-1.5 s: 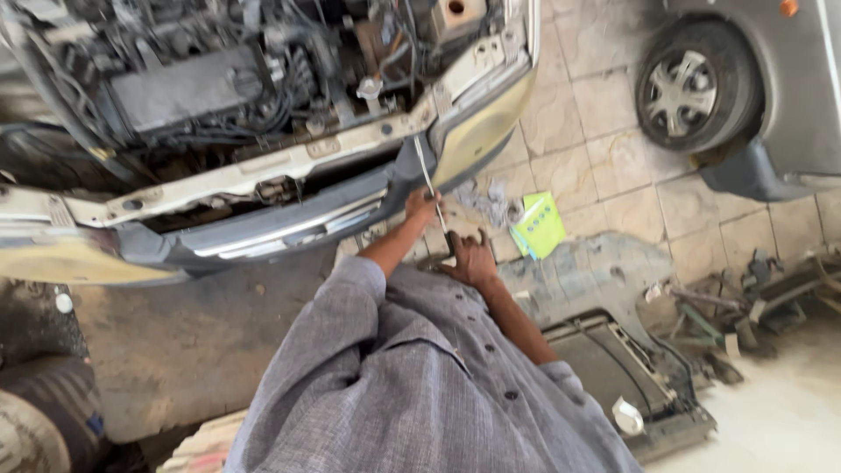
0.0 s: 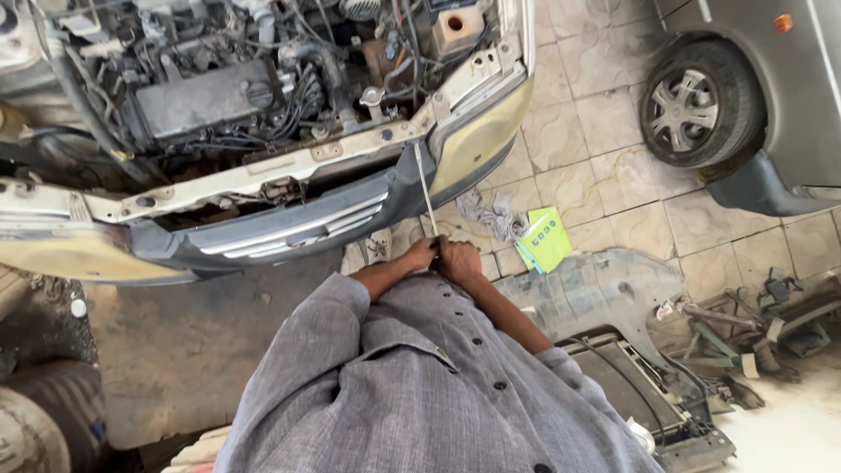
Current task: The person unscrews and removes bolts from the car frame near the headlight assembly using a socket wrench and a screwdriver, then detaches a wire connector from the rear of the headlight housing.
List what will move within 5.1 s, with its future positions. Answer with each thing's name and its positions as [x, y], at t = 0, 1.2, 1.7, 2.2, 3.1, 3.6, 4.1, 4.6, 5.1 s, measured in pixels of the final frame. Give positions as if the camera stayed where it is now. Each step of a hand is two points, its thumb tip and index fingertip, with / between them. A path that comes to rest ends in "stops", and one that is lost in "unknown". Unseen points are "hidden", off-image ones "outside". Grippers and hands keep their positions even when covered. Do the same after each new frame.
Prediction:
T-handle socket wrench: [431, 213] [444, 202] [441, 205] [442, 204] [422, 205] [419, 209] [426, 199] [432, 191] [480, 236]
left hand: [453, 239]/[454, 241] [446, 254]/[450, 245] [441, 253]/[443, 248] [449, 252]/[441, 249] [444, 245]/[425, 256] [442, 251]/[427, 258] [450, 244]/[438, 248] [453, 254]/[450, 257] [427, 245]/[426, 249]
right hand: [433, 263]/[441, 244] [446, 250]/[458, 231] [444, 252]/[459, 241] [446, 253]/[457, 242] [452, 220]/[469, 210] [453, 219]/[469, 211] [451, 207]/[455, 207] [433, 207]/[430, 208] [480, 250]/[474, 251]

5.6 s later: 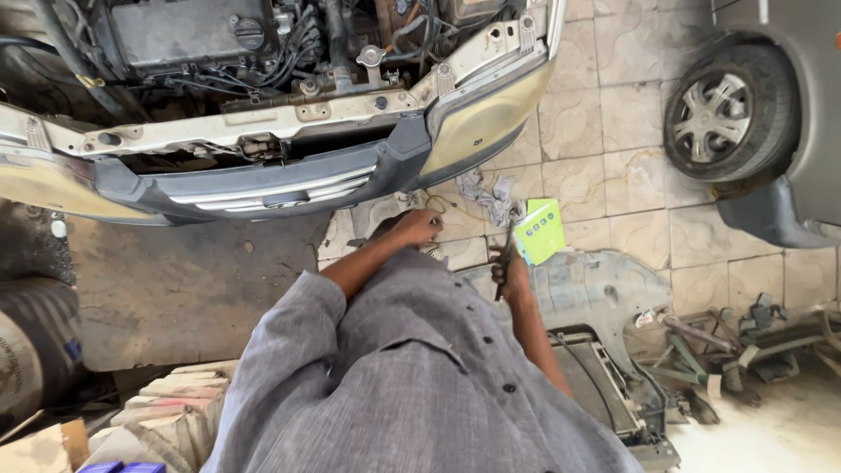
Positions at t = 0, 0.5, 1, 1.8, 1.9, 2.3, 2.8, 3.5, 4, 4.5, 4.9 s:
T-handle socket wrench: [507, 252] [526, 214] [510, 143] [460, 121] [460, 119] [451, 112] [449, 127] [454, 111] [467, 89] [464, 85] [458, 83]
left hand: [442, 225]/[440, 224] [452, 203]/[451, 203] [431, 151]/[425, 130] [440, 134]/[433, 121] [440, 133]/[434, 122] [440, 134]/[433, 123] [442, 131]/[435, 122] [439, 109]/[437, 91] [433, 81]/[434, 84] [431, 78]/[431, 81] [428, 69]/[429, 70]
right hand: [513, 239]/[491, 243] [536, 244]/[533, 218] [528, 152]/[520, 136] [484, 117]/[480, 114] [484, 116]/[479, 114] [469, 116]/[467, 105] [466, 131]/[452, 120] [456, 109]/[466, 92] [473, 91]/[472, 83] [470, 83]/[479, 66] [466, 81]/[475, 67]

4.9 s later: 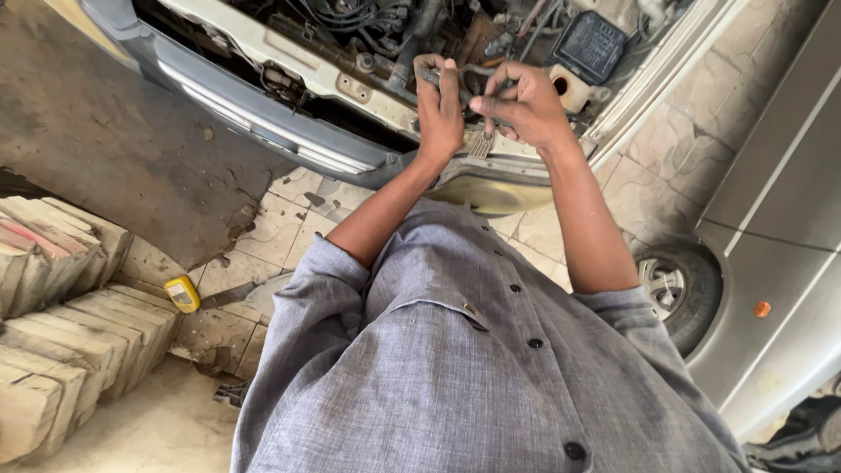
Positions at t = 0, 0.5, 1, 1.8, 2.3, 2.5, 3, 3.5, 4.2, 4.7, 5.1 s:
T-handle socket wrench: [467, 97] [454, 89] [458, 115] [655, 120] [646, 122] [648, 119] [634, 119] [626, 120] [614, 110] [619, 103] [639, 98]
left hand: [448, 67]/[450, 69] [438, 61]/[451, 76] [453, 111]/[449, 110] [460, 142]/[460, 136] [463, 146]/[464, 140] [463, 147]/[464, 140] [462, 149]/[463, 141] [461, 148]/[462, 142] [469, 148]/[472, 141] [663, 74]/[651, 73] [658, 84]/[642, 78]
right hand: [473, 100]/[489, 94] [460, 98]/[470, 90] [462, 106]/[462, 95] [674, 126]/[685, 119] [660, 124]/[675, 117] [660, 121]/[676, 114] [646, 117]/[661, 111] [635, 119]/[651, 115] [624, 105]/[627, 110] [621, 101]/[619, 98] [632, 100]/[637, 97]

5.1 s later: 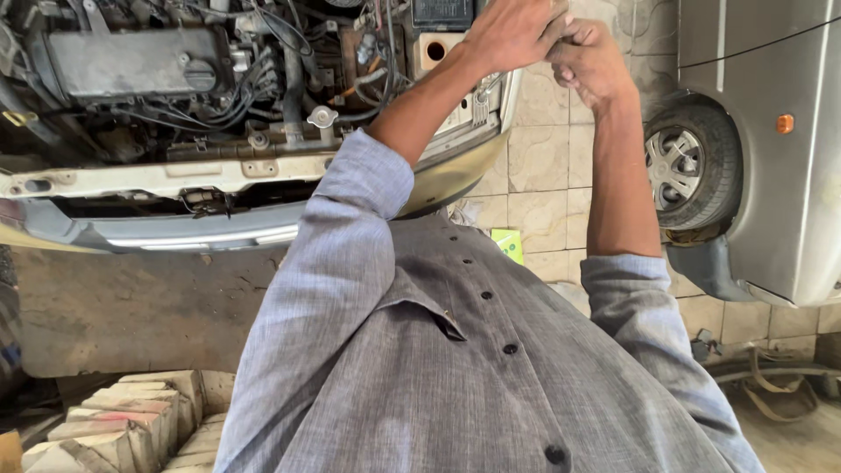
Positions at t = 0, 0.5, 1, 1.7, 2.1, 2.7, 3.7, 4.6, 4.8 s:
T-handle socket wrench: [552, 45] [524, 47] [522, 55] [416, 97] [411, 110] [409, 93] [382, 95] [390, 109] [383, 100]
left hand: [564, 22]/[547, 22] [557, 15]/[543, 22] [525, 40]/outside [402, 134]/[399, 119] [400, 135]/[401, 122] [391, 137]/[387, 130] [383, 144]/[379, 131] [431, 149]/[362, 85] [426, 150]/[367, 85]
right hand: [545, 51]/[548, 47] [530, 45]/[530, 41] [518, 78]/[515, 62] [413, 114]/[405, 105] [402, 127]/[398, 116] [399, 112]/[395, 100] [370, 115]/[369, 111] [380, 83]/[375, 80] [365, 49]/[359, 43]

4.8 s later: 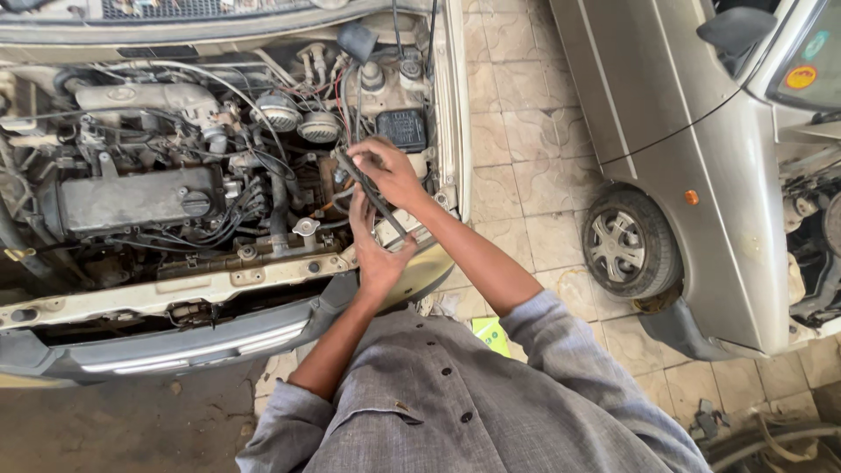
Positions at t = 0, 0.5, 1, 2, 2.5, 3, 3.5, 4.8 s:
T-handle socket wrench: [373, 198] [363, 197] [360, 193] [380, 183] [377, 183] [389, 186] [464, 223] [584, 284]
left hand: [412, 235]/[359, 189] [397, 221]/[351, 183] [397, 226]/[350, 185] [402, 222]/[373, 188] [389, 201]/[371, 179] [403, 207]/[381, 180] [454, 238]/[453, 227] [519, 259]/[500, 236]
right hand: [357, 161]/[352, 157] [315, 156]/[327, 168] [313, 152]/[326, 162] [362, 118]/[370, 143] [360, 119]/[367, 143] [371, 116]/[377, 139] [443, 215]/[451, 208] [637, 299]/[628, 297]

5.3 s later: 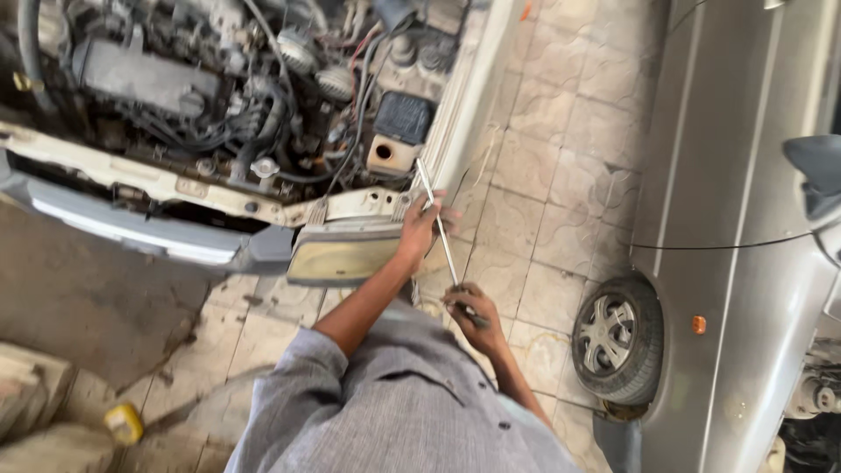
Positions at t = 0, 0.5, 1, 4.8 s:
T-handle socket wrench: [444, 242] [473, 201] [621, 40] hidden
left hand: [435, 200]/[443, 193] [441, 174]/[450, 184] [462, 157]/[468, 157] unknown
right hand: [448, 306]/[445, 297] [511, 236]/[509, 225] [631, 50]/[604, 31] unknown

